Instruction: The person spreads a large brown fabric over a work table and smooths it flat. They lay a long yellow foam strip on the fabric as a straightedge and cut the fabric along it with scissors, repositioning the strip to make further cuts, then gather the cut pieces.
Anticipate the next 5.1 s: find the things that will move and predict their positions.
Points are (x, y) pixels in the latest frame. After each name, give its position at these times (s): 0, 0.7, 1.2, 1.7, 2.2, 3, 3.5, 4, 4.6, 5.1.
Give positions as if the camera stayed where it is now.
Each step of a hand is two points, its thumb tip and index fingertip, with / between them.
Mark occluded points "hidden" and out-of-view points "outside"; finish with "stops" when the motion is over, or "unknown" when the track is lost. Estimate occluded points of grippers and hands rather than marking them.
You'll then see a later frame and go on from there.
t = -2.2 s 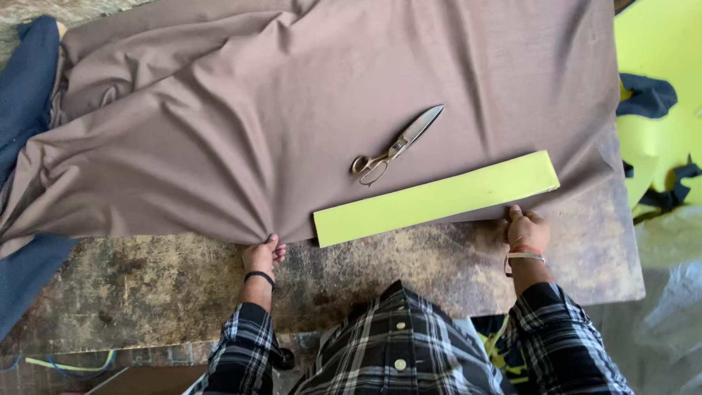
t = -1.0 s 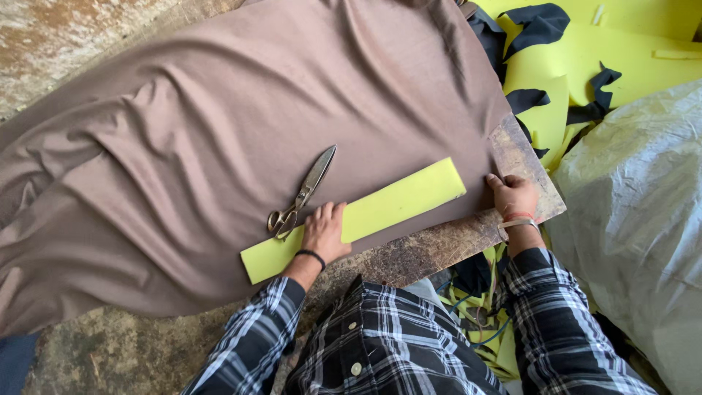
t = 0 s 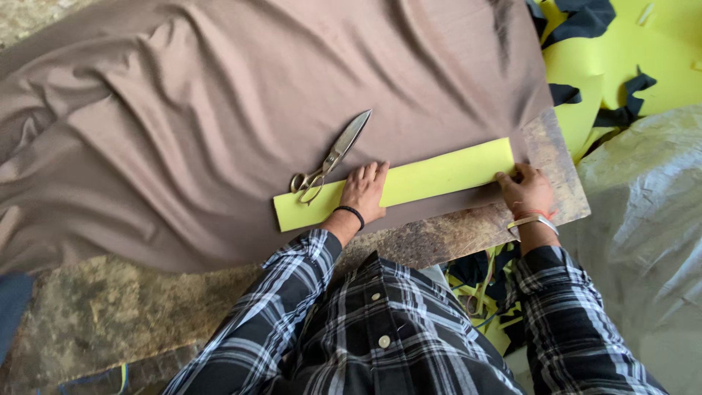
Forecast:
large brown fabric: (285, 115) (285, 115) (285, 115) (285, 115) (285, 115) (285, 115) (259, 118) (255, 118) (242, 124) (229, 130)
large metal scissors: (330, 161) (322, 159) (283, 185) (252, 201) (225, 237) (290, 301) (283, 291) (269, 279) (253, 264) (247, 243)
left hand: (380, 205)/(385, 163) (317, 170)/(316, 166) (282, 202)/(278, 198) (265, 214)/(268, 208) (268, 235)/(270, 237) (255, 259)/(259, 247) (244, 250)/(254, 248) stops
right hand: (498, 174)/(517, 166) (394, 206)/(390, 161) (388, 207)/(383, 163) (389, 199)/(383, 159) (309, 238)/(308, 229) (315, 302)/(324, 314) (300, 301)/(311, 303) (288, 288)/(299, 293) (275, 266)/(289, 276) (269, 245)/(283, 256)

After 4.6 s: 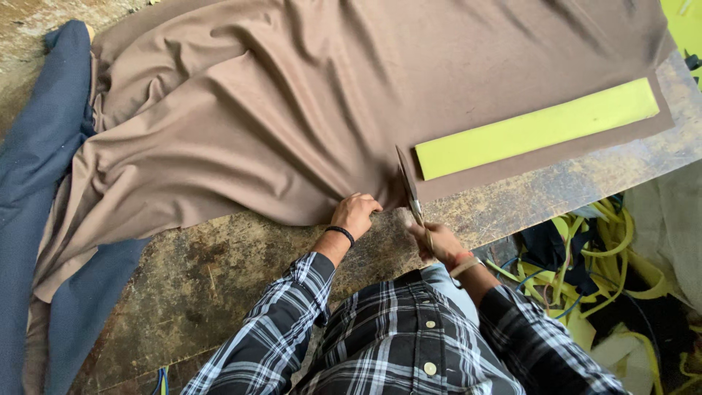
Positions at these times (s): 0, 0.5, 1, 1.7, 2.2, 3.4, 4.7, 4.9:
large brown fabric: (373, 82) (374, 80) (360, 85) (316, 99) stops
long yellow foam strip: (539, 128) (539, 128) (539, 128) (527, 122) (499, 133) (499, 122) (485, 125) (481, 126)
large metal scissors: (415, 204) (406, 183) (488, 195) (667, 128) (608, 127) (579, 74) (479, 102) (469, 101)
left hand: (364, 212)/(379, 209) (363, 211)/(376, 209) (379, 190)/(386, 186) (531, 130)/(507, 143) (505, 140)/(477, 145) (515, 129)/(490, 137) (443, 140)/(424, 149) (438, 152)/(405, 153)
right hand: (406, 224)/(413, 239) (397, 203)/(407, 217) (495, 219)/(506, 230) outside (635, 136)/(631, 150) (629, 71)/(621, 62) (517, 100)/(530, 87) (502, 103)/(511, 91)

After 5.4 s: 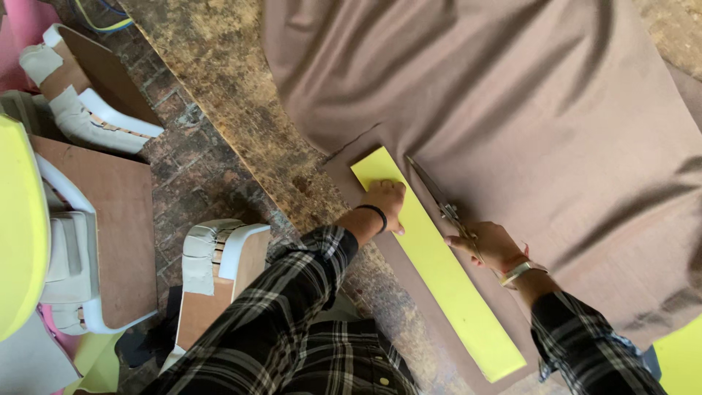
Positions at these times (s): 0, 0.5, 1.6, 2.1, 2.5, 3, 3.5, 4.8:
large brown fabric: (444, 77) (444, 77) (444, 77) (444, 77) (444, 77) outside outside (398, 46)
long yellow foam strip: (435, 261) (441, 267) (446, 274) (447, 243) (403, 158) (359, 49) (355, 65) (323, 61)
large metal scissors: (449, 211) (421, 172) (511, 262) (468, 242) stops
left hand: (401, 234)/(398, 193) (395, 235)/(400, 191) (387, 231)/(394, 221) (295, 177)/(298, 170) (257, 67)/(261, 65) outside outside (285, 73)/(320, 36)
right hand: (445, 240)/(461, 245) (419, 205)/(443, 217) (489, 289)/(508, 285) (402, 244)/(439, 210) (354, 139)/(390, 111) outside (337, 176)/(364, 203) (320, 172)/(332, 162)

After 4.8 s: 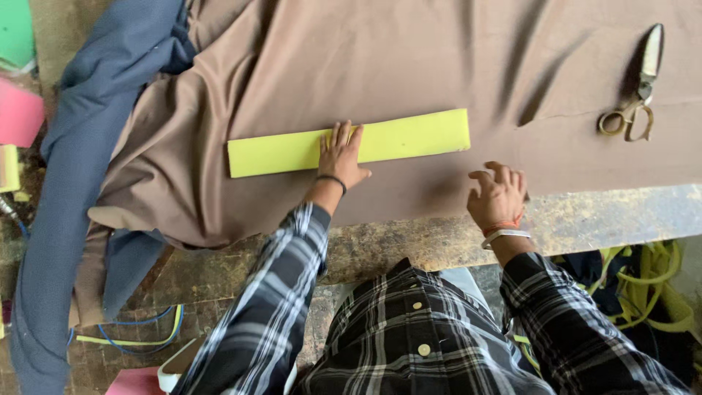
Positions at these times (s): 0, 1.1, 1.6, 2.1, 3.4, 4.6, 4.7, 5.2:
long yellow foam strip: (349, 144) (392, 172) (382, 181) (344, 174) (335, 170) (345, 160) (349, 158) (361, 153)
large metal scissors: (643, 90) (643, 90) (643, 90) (616, 81) (516, 116) (434, 109) (434, 107) (386, 109)
left hand: (366, 176)/(360, 126) (398, 191)/(400, 151) (400, 197)/(404, 161) (400, 188)/(363, 152) (408, 172)/(347, 153) (420, 161)/(361, 144) (424, 159)/(364, 141) (347, 154)/(315, 148)
right hand: (476, 192)/(476, 176) (487, 190)/(496, 168) (496, 196)/(506, 178) (583, 118)/(616, 101) (543, 136)/(546, 134) (458, 126)/(474, 114) (453, 126)/(469, 113) (413, 125)/(426, 112)

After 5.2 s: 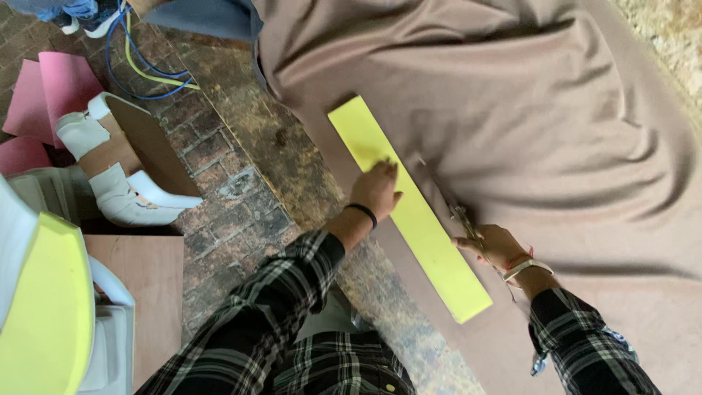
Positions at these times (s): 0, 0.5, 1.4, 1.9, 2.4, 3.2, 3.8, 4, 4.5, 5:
large brown fabric: (548, 176) (548, 176) (548, 176) (480, 173) (485, 184) (510, 194) (514, 187) (515, 196) (551, 250) (551, 250)
long yellow foam strip: (408, 208) (416, 220) (418, 225) (423, 258) (423, 258) (423, 258) (423, 258) (423, 258) (416, 256) (412, 248)
large metal scissors: (458, 212) (440, 187) (410, 140) (321, 240) (293, 178) (326, 151) (327, 149) (311, 180) (367, 272) (422, 333)
left hand: (401, 195)/(392, 163) (388, 201)/(379, 159) (378, 191)/(382, 166) (306, 149)/(310, 151) (308, 149)/(311, 153) (299, 137)/(303, 140) (314, 88)/(317, 86) (327, 30)/(329, 22) (347, 171)/(360, 140) (369, 207)/(397, 178)
right hand: (456, 243)/(471, 247) (437, 215)/(457, 226) (405, 169)/(427, 184) (302, 265)/(306, 269) (273, 183)/(266, 197) (310, 152)/(302, 164) (310, 157)/(299, 171) (293, 194)/(292, 212) (343, 269)/(334, 278) (394, 321)/(381, 326)

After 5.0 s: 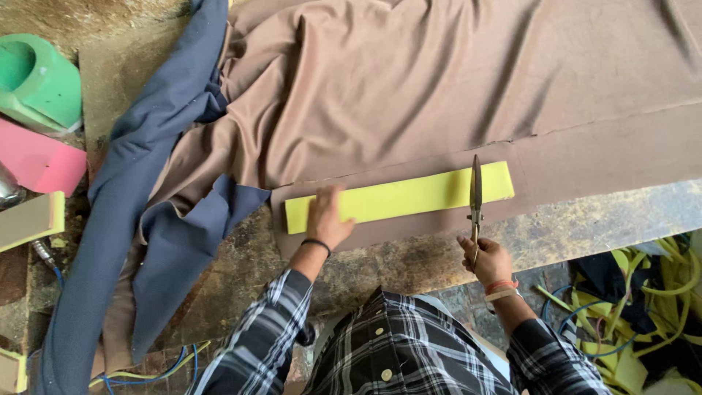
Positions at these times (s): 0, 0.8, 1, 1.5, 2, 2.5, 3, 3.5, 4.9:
long yellow foam strip: (400, 196) (354, 211) (356, 193) (332, 207) (329, 212) (227, 211) (157, 300) outside outside
large metal scissors: (476, 216) (480, 224) (461, 191) (461, 191) (461, 191) hidden hidden hidden hidden
brown fabric strip: (625, 154) (625, 154) (625, 154) (597, 155) (308, 246) (148, 320) (58, 386) outside hidden
brown fabric strip: (403, 223) (389, 226) (396, 206) (382, 195) (370, 184) (178, 228) (72, 320) outside hidden
left hand: (352, 219)/(337, 186) (357, 235)/(349, 199) (349, 224)/(338, 187) (342, 232)/(319, 210) (306, 257)/(316, 235) (121, 337)/(126, 299) outside outside outside
right hand: (460, 237)/(463, 250) (465, 241)/(467, 244) (484, 213)/(492, 207) (498, 163)/(497, 162) (337, 209)/(350, 202) (151, 259)/(161, 244) outside outside/(4, 339) outside

